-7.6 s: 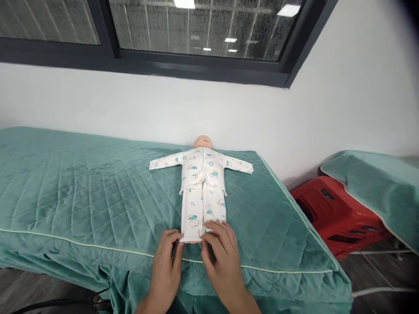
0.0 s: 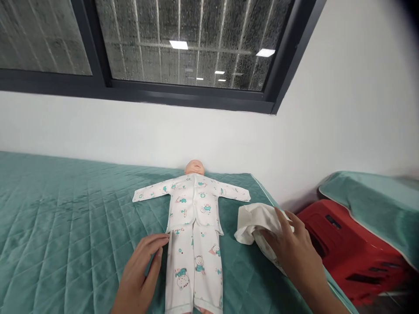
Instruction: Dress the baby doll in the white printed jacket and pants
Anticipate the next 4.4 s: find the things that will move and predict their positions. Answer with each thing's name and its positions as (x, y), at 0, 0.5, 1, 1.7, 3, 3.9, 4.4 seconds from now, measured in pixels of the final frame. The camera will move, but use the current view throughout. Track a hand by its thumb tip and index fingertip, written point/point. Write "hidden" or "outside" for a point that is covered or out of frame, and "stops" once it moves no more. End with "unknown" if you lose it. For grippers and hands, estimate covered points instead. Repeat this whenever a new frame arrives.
left hand: (159, 252)/(168, 241) (153, 259)/(162, 244) (163, 228)/(166, 214) (191, 176)/(196, 174) (193, 178)/(199, 178) (193, 186)/(196, 186) (198, 188)/(195, 187)
right hand: (264, 228)/(275, 209) (270, 220)/(275, 216) (286, 234)/(294, 221) (205, 176)/(207, 170) (199, 180)/(198, 171) (198, 192)/(196, 189) (200, 193)/(199, 183)

